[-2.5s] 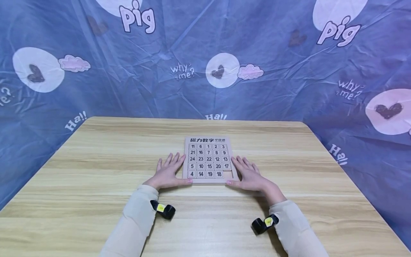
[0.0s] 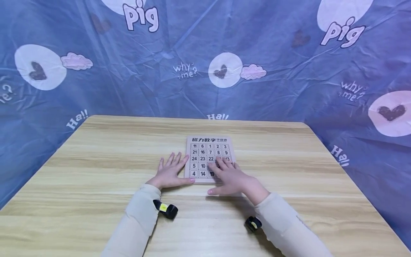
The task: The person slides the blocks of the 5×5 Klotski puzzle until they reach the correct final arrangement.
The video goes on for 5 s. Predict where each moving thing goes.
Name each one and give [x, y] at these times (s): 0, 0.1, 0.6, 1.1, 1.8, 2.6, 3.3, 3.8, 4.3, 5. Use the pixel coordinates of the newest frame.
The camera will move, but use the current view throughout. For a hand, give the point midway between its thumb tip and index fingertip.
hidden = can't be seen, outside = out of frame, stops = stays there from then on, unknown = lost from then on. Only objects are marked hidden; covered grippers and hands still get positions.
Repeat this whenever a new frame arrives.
number 17 tile: hidden hidden hidden hidden hidden [230, 174] [221, 174] stops
number 10 tile: [203, 166] [203, 166] [207, 166] [215, 166] stops
number 5 tile: [194, 166] [194, 166] hidden hidden [203, 166] stops
number 14 tile: [203, 173] [203, 173] [203, 173] [203, 173] [203, 173] [203, 173] [194, 174] stops
number 19 tile: [212, 173] [212, 173] [212, 173] [212, 173] [212, 173] [212, 173] [203, 174] stops
number 18 tile: [221, 174] [221, 174] [221, 174] [221, 174] [221, 174] [221, 174] [212, 175] stops

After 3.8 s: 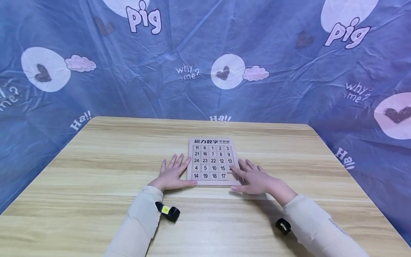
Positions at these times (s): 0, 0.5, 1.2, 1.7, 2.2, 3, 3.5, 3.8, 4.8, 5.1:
number 20 tile: [231, 169] [232, 176] hidden hidden hidden hidden hidden hidden [227, 177] [226, 176]
number 5 tile: [205, 168] [205, 168] [205, 168] [209, 168] [216, 168] stops
number 4 tile: [196, 168] [196, 168] [196, 168] hidden hidden [205, 168] stops
right hand: [235, 178] [237, 187] [210, 178] unknown

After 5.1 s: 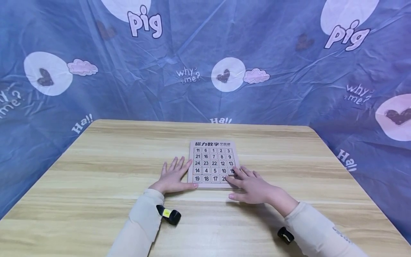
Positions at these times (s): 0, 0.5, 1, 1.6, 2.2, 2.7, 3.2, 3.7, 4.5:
number 4 tile: [206, 171] [206, 171] [206, 171] [206, 171] [206, 171] [211, 171] [215, 171] stops
number 14 tile: [197, 171] [197, 171] [197, 171] [197, 171] [197, 171] hidden hidden hidden [206, 171]
number 18 tile: [212, 179] [202, 180] stops

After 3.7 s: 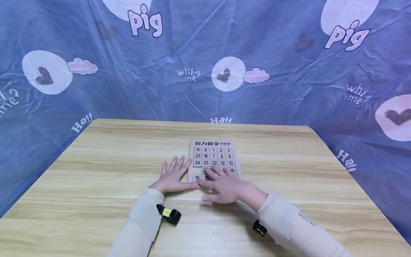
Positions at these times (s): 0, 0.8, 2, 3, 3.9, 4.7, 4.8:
number 15 tile: hidden hidden [232, 179] [222, 179] stops
number 10 tile: [232, 171] [232, 171] [232, 171] [234, 173] [234, 180] hidden hidden

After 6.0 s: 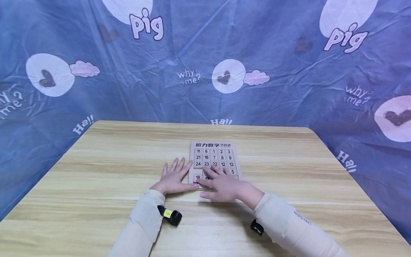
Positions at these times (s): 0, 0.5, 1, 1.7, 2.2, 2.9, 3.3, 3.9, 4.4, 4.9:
number 10 tile: hidden hidden hidden [234, 179] [225, 179] stops
number 5 tile: [232, 171] [232, 171] [232, 171] [232, 171] [232, 172] [232, 173] [233, 178] [233, 180] hidden hidden

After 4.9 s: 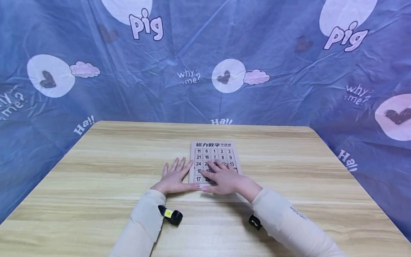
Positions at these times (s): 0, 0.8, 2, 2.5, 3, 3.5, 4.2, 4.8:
number 20 tile: [207, 179] [207, 179] [207, 179] [207, 179] [206, 180] [198, 179] stops
number 15 tile: [217, 179] [217, 179] [217, 179] [217, 179] [215, 180] [208, 179] stops
number 10 tile: [226, 179] [226, 179] [226, 179] [226, 179] [223, 179] [217, 180] stops
number 4 tile: [225, 171] [225, 171] [225, 171] [225, 171] [225, 171] [228, 172] [233, 173] [234, 180]
number 18 tile: [199, 171] [207, 172] hidden [207, 171] stops
right hand: [204, 182] [210, 183] [203, 181] [231, 183] [238, 188] [230, 188] [237, 179] [238, 185]

